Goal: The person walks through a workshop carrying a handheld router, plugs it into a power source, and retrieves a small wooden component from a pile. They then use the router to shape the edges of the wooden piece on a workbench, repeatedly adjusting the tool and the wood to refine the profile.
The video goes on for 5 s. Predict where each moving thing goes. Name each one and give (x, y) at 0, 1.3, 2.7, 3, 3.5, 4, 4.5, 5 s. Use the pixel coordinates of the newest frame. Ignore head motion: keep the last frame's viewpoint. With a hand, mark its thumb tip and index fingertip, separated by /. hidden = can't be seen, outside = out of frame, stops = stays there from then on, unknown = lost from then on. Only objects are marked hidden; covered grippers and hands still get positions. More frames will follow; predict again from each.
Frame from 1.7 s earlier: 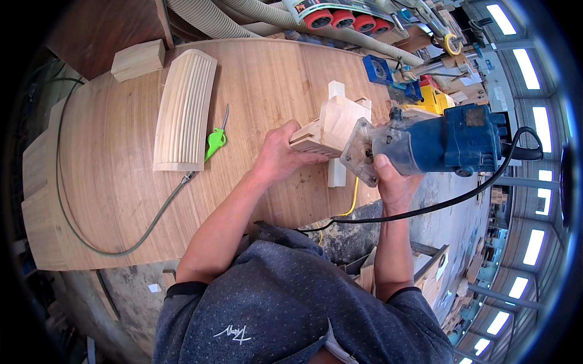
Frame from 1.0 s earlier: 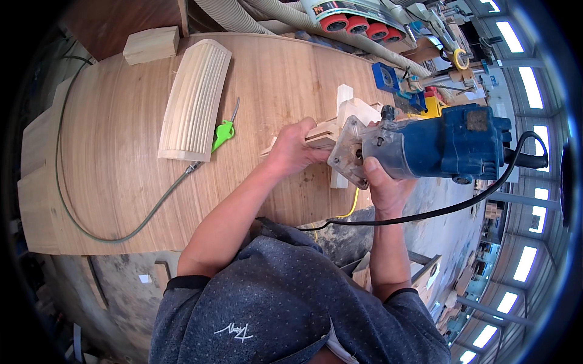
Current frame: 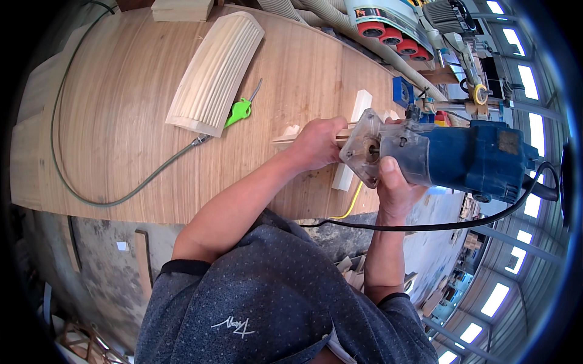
blue handheld router with black cord: (442, 157) (485, 224) (458, 240) (455, 238) (454, 237) (453, 240) (450, 244) (447, 236)
fluted curved wooden piece with end caps: (339, 136) (345, 128) (351, 132) (353, 129) (362, 130) (333, 119) (304, 112) (292, 123)
left hand: (356, 159)/(340, 138) (349, 133)/(339, 117) (358, 81)/(343, 65) (355, 92)/(338, 62) (355, 136)/(342, 67) (329, 127)/(322, 103) (317, 80)/(304, 72) (299, 78)/(292, 77)
right hand: (383, 157)/(413, 123) (458, 218)/(488, 185) (441, 238)/(461, 210) (438, 237)/(460, 210) (434, 234)/(460, 210) (434, 235)/(458, 212) (434, 237)/(455, 214) (430, 233)/(453, 210)

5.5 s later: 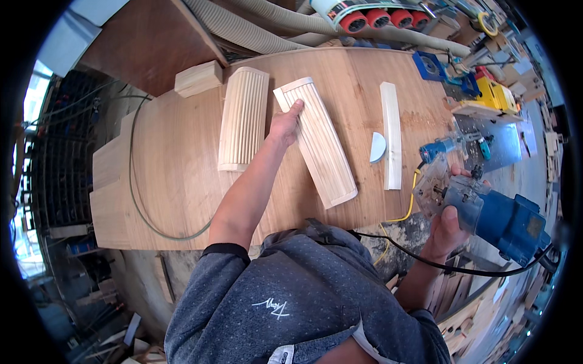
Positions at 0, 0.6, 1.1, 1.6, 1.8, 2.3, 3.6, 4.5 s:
blue handheld router with black cord: (482, 213) (477, 209) (481, 218) (480, 232) (483, 237) (488, 247) (483, 220) (455, 89)
fluted curved wooden piece with end caps: (319, 144) (317, 156) (322, 145) (314, 136) (320, 137) (350, 145) (315, 122) (325, 114)
left hand: (301, 101)/(303, 105) (310, 145)/(312, 143) (309, 129)/(311, 125) (291, 116)/(296, 113) (287, 117)/(298, 113) (306, 128)/(325, 122) (338, 168)/(317, 136) (315, 133)/(307, 119)
right hand: (451, 211)/(485, 178) (447, 211)/(480, 178) (449, 212)/(486, 184) (451, 224)/(485, 195) (453, 229)/(488, 201) (457, 240)/(494, 214) (446, 218)/(484, 185) (407, 97)/(428, 76)

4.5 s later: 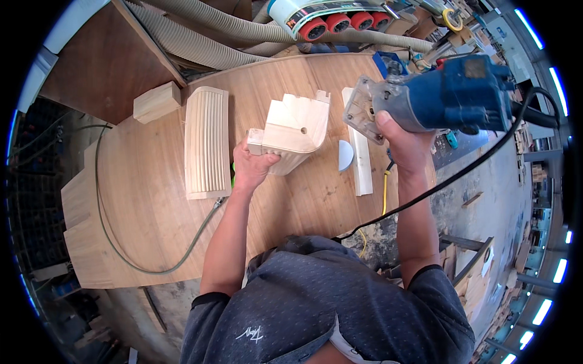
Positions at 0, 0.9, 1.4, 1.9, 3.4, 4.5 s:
blue handheld router with black cord: (428, 100) (382, 59) (378, 56) (378, 59) (383, 92) (379, 113)
fluted curved wooden piece with end caps: (291, 133) (308, 136) (308, 137) (308, 137) (306, 132) (305, 131)
left hand: (283, 155)/(273, 139) (294, 160)/(271, 150) (293, 161)/(271, 151) (292, 160)/(273, 150) (296, 156)/(275, 148) (296, 154)/(273, 147)
right hand: (379, 113)/(399, 87) (341, 86)/(359, 61) (340, 83)/(357, 60) (339, 87)/(356, 63) (335, 122)/(359, 91) (327, 141)/(353, 107)

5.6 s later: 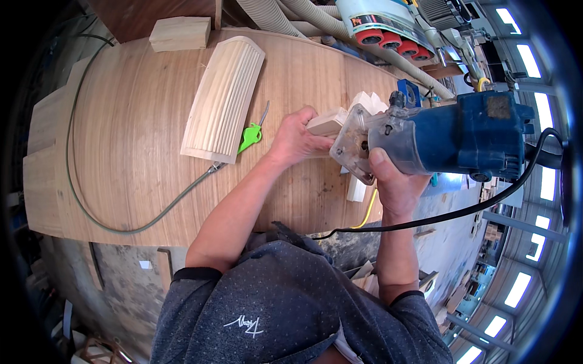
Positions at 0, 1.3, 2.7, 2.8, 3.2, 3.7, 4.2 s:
blue handheld router with black cord: (434, 138) (398, 65) (394, 240) (393, 236) (392, 221) (406, 208) (413, 198)
fluted curved wooden piece with end caps: (339, 124) (317, 138) (322, 125) stops
left hand: (337, 145)/(315, 130) (338, 135)/(328, 99) (403, 224)/(403, 225) (403, 217)/(403, 220) (399, 222)/(391, 221) (400, 228)/(398, 207) (358, 215)/(357, 204)
right hand: (371, 150)/(396, 122) (337, 103)/(360, 73) (375, 245)/(393, 232) (376, 244)/(394, 232) (401, 220)/(413, 206) (402, 214)/(397, 209) (407, 200)/(407, 200)

